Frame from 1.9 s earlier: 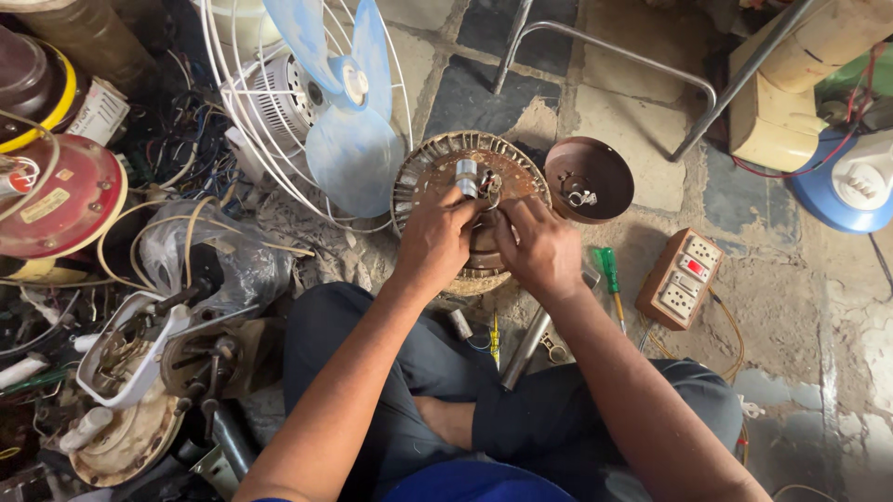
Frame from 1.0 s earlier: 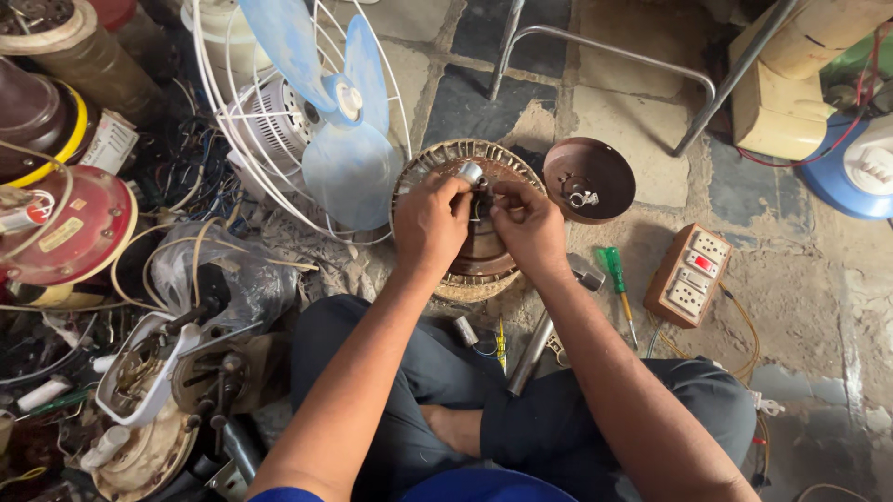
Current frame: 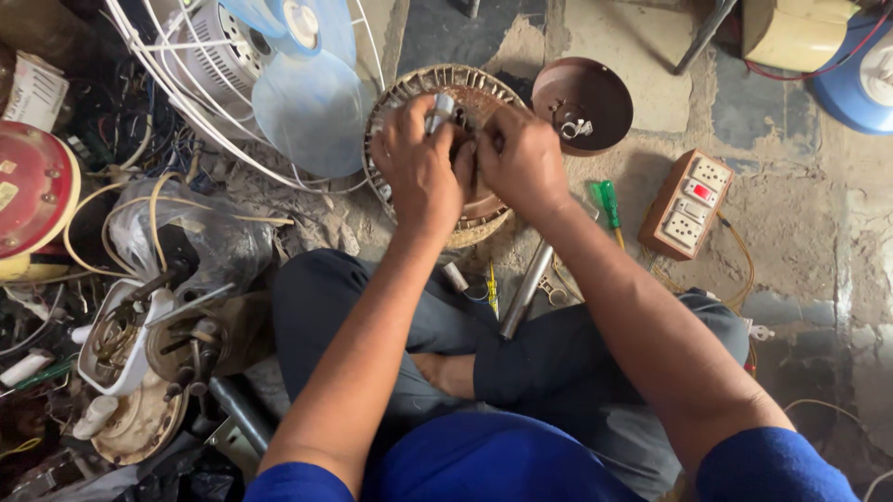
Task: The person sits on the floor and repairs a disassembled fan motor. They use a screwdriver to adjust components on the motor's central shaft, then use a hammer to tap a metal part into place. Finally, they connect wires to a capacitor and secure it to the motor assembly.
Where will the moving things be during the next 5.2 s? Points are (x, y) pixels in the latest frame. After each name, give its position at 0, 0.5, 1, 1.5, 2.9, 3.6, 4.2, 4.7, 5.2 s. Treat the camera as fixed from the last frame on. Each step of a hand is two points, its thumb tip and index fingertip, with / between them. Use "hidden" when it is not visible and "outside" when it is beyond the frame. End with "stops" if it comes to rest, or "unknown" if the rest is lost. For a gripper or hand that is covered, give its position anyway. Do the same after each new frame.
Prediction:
small yellow screwdriver: (493, 290) (493, 290) (525, 256) (571, 208) (534, 154) (535, 148) (530, 142) (524, 138) (520, 135)
silver cylindrical capacitor with wires: (441, 112) (455, 107) (462, 107) (461, 101) (464, 99) (459, 99) stops
right hand: (480, 132)/(492, 132) (508, 266)/(509, 259) (495, 271)/(497, 258) (574, 231)/(568, 198) (524, 163)/(520, 139) (524, 153)/(522, 132) (524, 153)/(520, 133) stops

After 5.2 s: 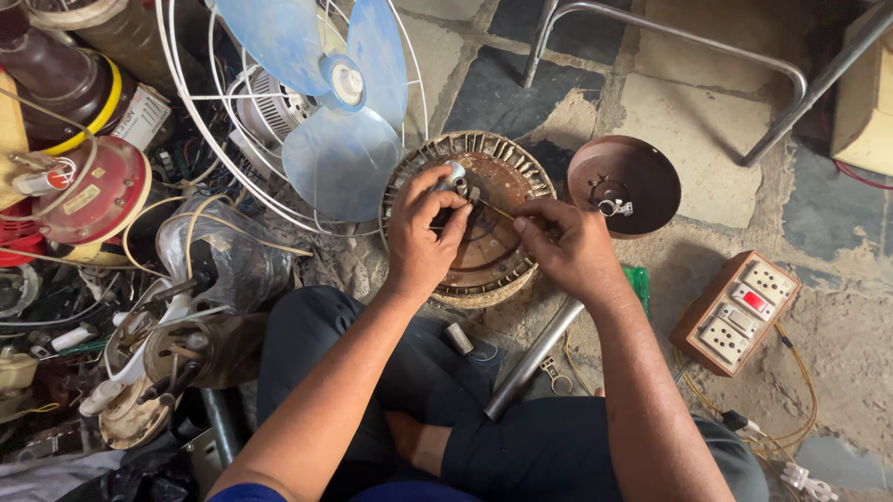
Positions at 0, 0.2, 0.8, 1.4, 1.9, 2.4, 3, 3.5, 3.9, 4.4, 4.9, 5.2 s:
small yellow screwdriver: (512, 218) (511, 217) (509, 220) (507, 229) (506, 230) (504, 230) (507, 234) (520, 227) (570, 209) (564, 204) (447, 238) (454, 238)
silver cylindrical capacitor with wires: (451, 174) (452, 174) (457, 175) (460, 179) (460, 179) (463, 180) (462, 182) (462, 183) (453, 184) (456, 191) (440, 190) (434, 191)
left hand: (467, 208)/(457, 204) (468, 207)/(456, 205) (467, 210)/(458, 202) (464, 214)/(457, 205) (464, 215)/(458, 205) (464, 217)/(459, 208) (464, 218)/(459, 209) (462, 222)/(457, 210) (460, 219)/(455, 211) (434, 233)/(432, 215) (432, 237)/(430, 223) (430, 239)/(441, 225)
right hand: (519, 228)/(521, 212) (515, 229)/(518, 208) (516, 227)/(520, 213) (511, 229)/(513, 225) (512, 228)/(511, 225) (507, 235)/(512, 228) (506, 244)/(510, 224) (523, 243)/(528, 226) (574, 221)/(581, 214) (539, 228)/(552, 224) (453, 245)/(459, 224) (467, 253)/(466, 234)

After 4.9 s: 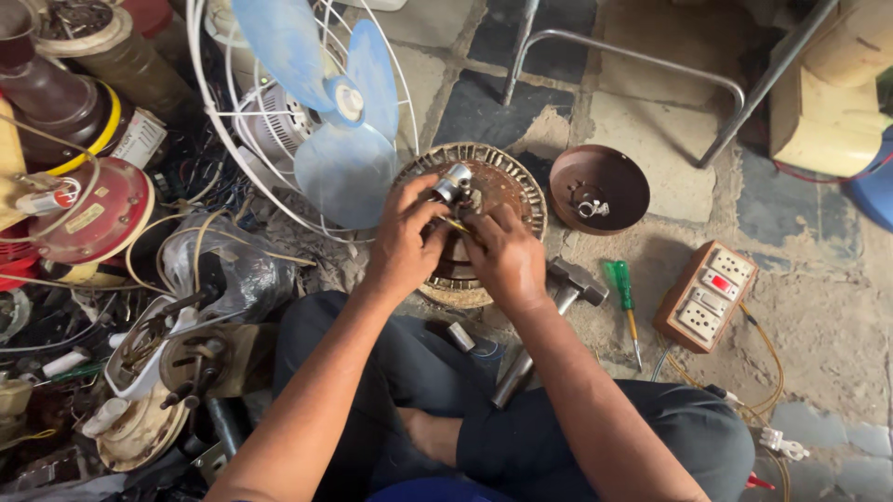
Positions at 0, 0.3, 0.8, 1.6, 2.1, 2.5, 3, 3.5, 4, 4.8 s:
small yellow screwdriver: (459, 227) (465, 227) (488, 209) (538, 211) (512, 198) (489, 214) (506, 197) (509, 195) (513, 197) (521, 238)
left hand: (446, 227)/(444, 213) (443, 229)/(454, 215) (449, 228)/(453, 214) (464, 214)/(456, 211) (458, 221)/(453, 212) (462, 220)/(454, 212) (469, 224)/(457, 218) (465, 221)/(451, 224) stops
right hand: (464, 234)/(470, 214) (478, 241)/(477, 222) (477, 218)/(478, 210) (510, 224)/(505, 213) (482, 209)/(478, 207) (476, 230)/(480, 209) (487, 218)/(485, 206) (493, 216)/(486, 192) (498, 216)/(489, 199) (528, 257)/(524, 231)

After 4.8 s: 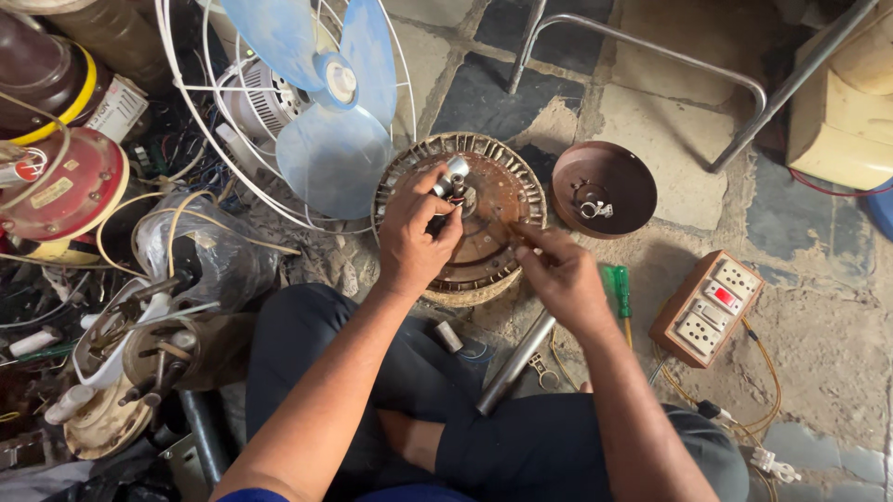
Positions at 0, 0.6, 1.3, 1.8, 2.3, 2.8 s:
small yellow screwdriver: (513, 234) (506, 235) (499, 221) stops
right hand: (520, 254)/(518, 227) (508, 244)/(506, 224) (505, 237)/(509, 223) stops

